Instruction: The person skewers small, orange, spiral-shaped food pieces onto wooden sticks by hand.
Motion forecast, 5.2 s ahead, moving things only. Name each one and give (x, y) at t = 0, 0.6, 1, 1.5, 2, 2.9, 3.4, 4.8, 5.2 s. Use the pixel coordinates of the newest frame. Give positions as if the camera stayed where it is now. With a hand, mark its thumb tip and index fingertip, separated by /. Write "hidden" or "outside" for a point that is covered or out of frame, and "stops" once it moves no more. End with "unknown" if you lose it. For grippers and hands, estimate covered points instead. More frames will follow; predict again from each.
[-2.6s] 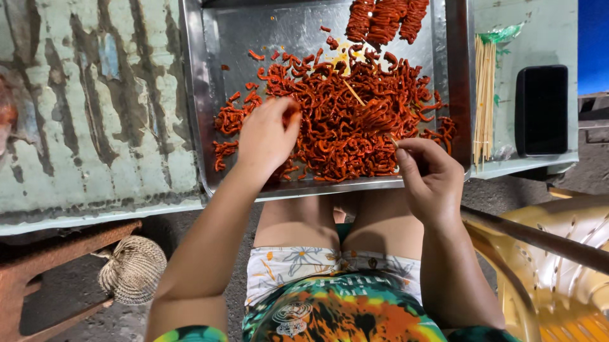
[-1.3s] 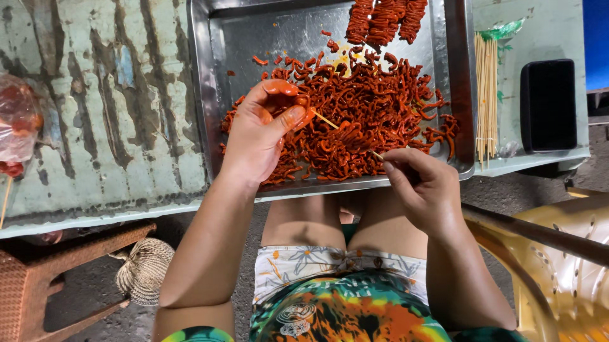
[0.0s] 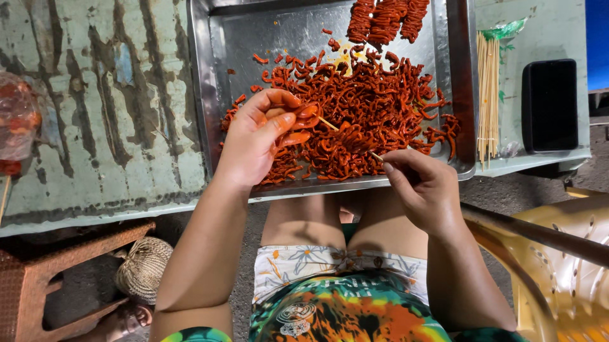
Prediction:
wooden skewer threaded with orange food pieces: (354, 139) (351, 141) (351, 142) (358, 135) (355, 140) (354, 143) (353, 138) (323, 112) (340, 124)
left hand: (291, 117)/(293, 102) (307, 123)/(305, 109) (312, 126)/(311, 114) (299, 119)/(298, 105) (289, 106)/(289, 96) (304, 122)/(303, 107) (324, 125)/(327, 111) (295, 139)/(294, 118) (274, 143)/(269, 137)
right hand: (387, 166)/(386, 159) (385, 168)/(386, 160) (380, 169)/(381, 162) (386, 166)/(385, 161) (385, 170)/(385, 163) (386, 170)/(386, 162) (387, 168)/(387, 160) (358, 145)/(356, 141) (372, 154)/(370, 148)

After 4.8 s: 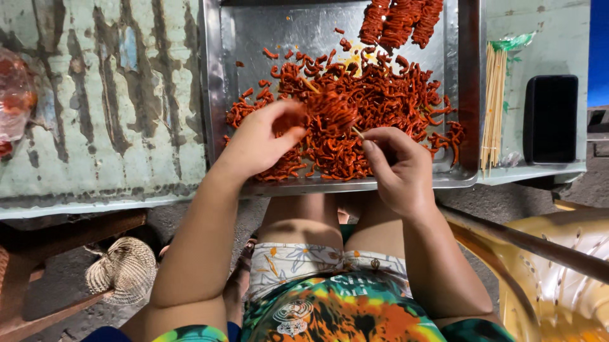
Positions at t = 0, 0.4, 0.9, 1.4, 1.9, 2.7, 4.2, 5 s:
wooden skewer threaded with orange food pieces: (333, 108) (348, 121) (351, 135) (343, 141) (345, 141) (347, 134) (346, 138) (350, 125)
left hand: (301, 134)/(302, 114) (278, 138)/(273, 131) (290, 112)/(294, 101) (294, 114)/(289, 98) (293, 115)/(294, 105) (324, 125)/(327, 109) (301, 118)/(301, 105) (300, 113)/(300, 102)
right hand: (366, 144)/(364, 140) (378, 153)/(376, 148) (380, 166)/(379, 160) (375, 168)/(375, 162) (376, 167)/(375, 161) (377, 164)/(377, 157) (379, 167)/(380, 159) (384, 159)/(385, 153)

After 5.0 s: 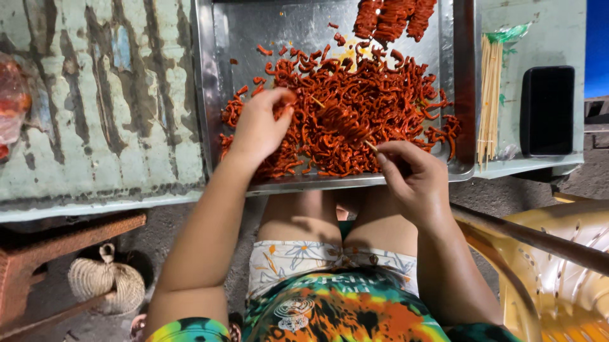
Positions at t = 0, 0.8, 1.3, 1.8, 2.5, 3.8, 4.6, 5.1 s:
wooden skewer threaded with orange food pieces: (344, 123) (343, 131) (341, 135) (343, 133) (342, 133) (342, 131) (332, 120) (335, 119)
left hand: (294, 111)/(294, 100) (287, 104)/(291, 92) (297, 110)/(292, 95) (298, 113)/(301, 101) (295, 112)/(295, 102) (318, 119)/(319, 103) (333, 124)/(329, 110) (333, 124)/(327, 106)
right hand: (379, 157)/(380, 150) (380, 162)/(381, 155) (378, 165)/(378, 158) (378, 164)/(379, 157) (379, 165)/(380, 158) (376, 162)/(375, 157) (359, 158)/(357, 154) (360, 156)/(360, 152)

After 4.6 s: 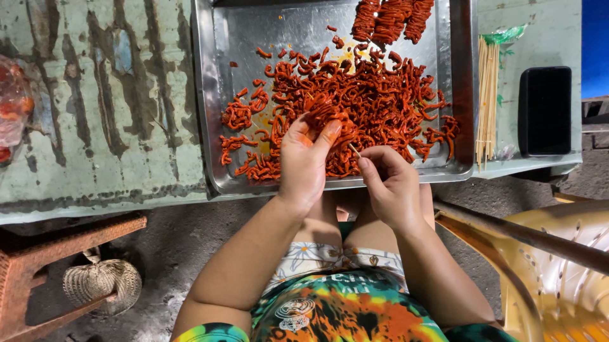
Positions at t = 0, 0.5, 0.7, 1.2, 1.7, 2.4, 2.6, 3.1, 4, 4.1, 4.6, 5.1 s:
wooden skewer threaded with orange food pieces: (334, 123) (337, 122) (338, 125) (337, 124) (332, 127) (352, 113) (348, 127) (333, 143) (335, 141) (336, 140) (341, 141) (343, 136)
left hand: (334, 126)/(331, 113) (335, 126)/(328, 108) (323, 115)/(314, 96) (332, 121)/(325, 103) (305, 105)/(306, 96) (303, 134)/(297, 128) (294, 124)/(293, 118) (288, 115)/(291, 107) (295, 117)/(295, 106) (297, 119)/(298, 107) (314, 125)/(317, 115) (331, 133)/(329, 117)
right hand: (360, 160)/(358, 156) (361, 159)/(361, 155) (363, 160)/(363, 156) (362, 162)/(362, 157) (357, 159)/(356, 155) (375, 151)/(375, 146) (375, 163)/(375, 159) (363, 172)/(364, 167) (366, 170)/(368, 164) stops

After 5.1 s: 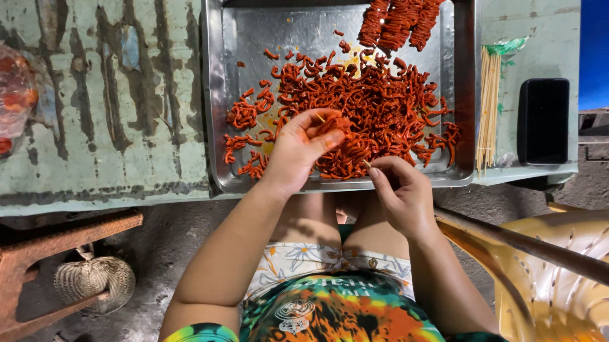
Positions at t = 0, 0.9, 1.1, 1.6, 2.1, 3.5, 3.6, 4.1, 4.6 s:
wooden skewer threaded with orange food pieces: (346, 139) (394, 117) (410, 113) (428, 113) (430, 116) (392, 130) (390, 132) (382, 138) (386, 131)
handful of orange food pieces: hidden hidden (333, 108) (372, 66) (376, 75) hidden hidden hidden hidden
left hand: (334, 135)/(333, 119) (306, 114)/(297, 89) (347, 146)/(330, 91) (376, 90)/(379, 53) (316, 168)/(338, 149) (334, 83)/(345, 77) (332, 82)/(341, 78) (345, 101)/(342, 75) (343, 100)/(345, 91)
right hand: (372, 171)/(372, 168) (411, 155)/(410, 152) (423, 153)/(422, 152) (440, 154)/(438, 152) (443, 154)/(442, 153) (418, 166)/(417, 164) (415, 167)/(415, 165) stops

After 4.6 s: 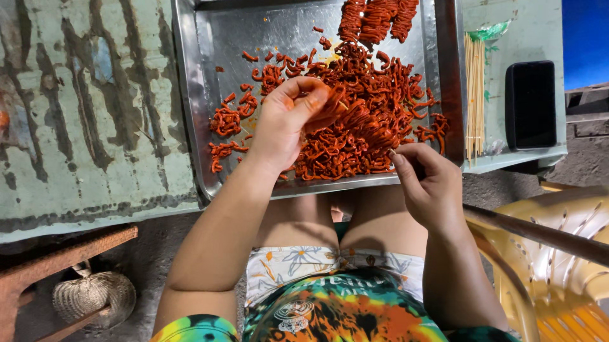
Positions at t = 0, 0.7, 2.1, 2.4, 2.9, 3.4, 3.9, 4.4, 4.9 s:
wooden skewer threaded with orange food pieces: (367, 125) (369, 129) (361, 124) (359, 123) (352, 118) (342, 110) (337, 104) (349, 15) (334, 11)
left hand: (320, 98)/(322, 88) (331, 106)/(335, 93) (322, 100)/(326, 93) (331, 104)/(333, 94) (344, 112)/(342, 99) (358, 127)/(354, 111) (360, 132)/(351, 109) (319, 164)/(315, 141) (319, 166)/(315, 145)
right hand: (395, 158)/(397, 156) (396, 160)/(398, 158) (390, 156)/(390, 154) (386, 157)/(388, 153) (379, 156)/(379, 153) (370, 153)/(372, 153) (364, 140)/(367, 139) outside unknown

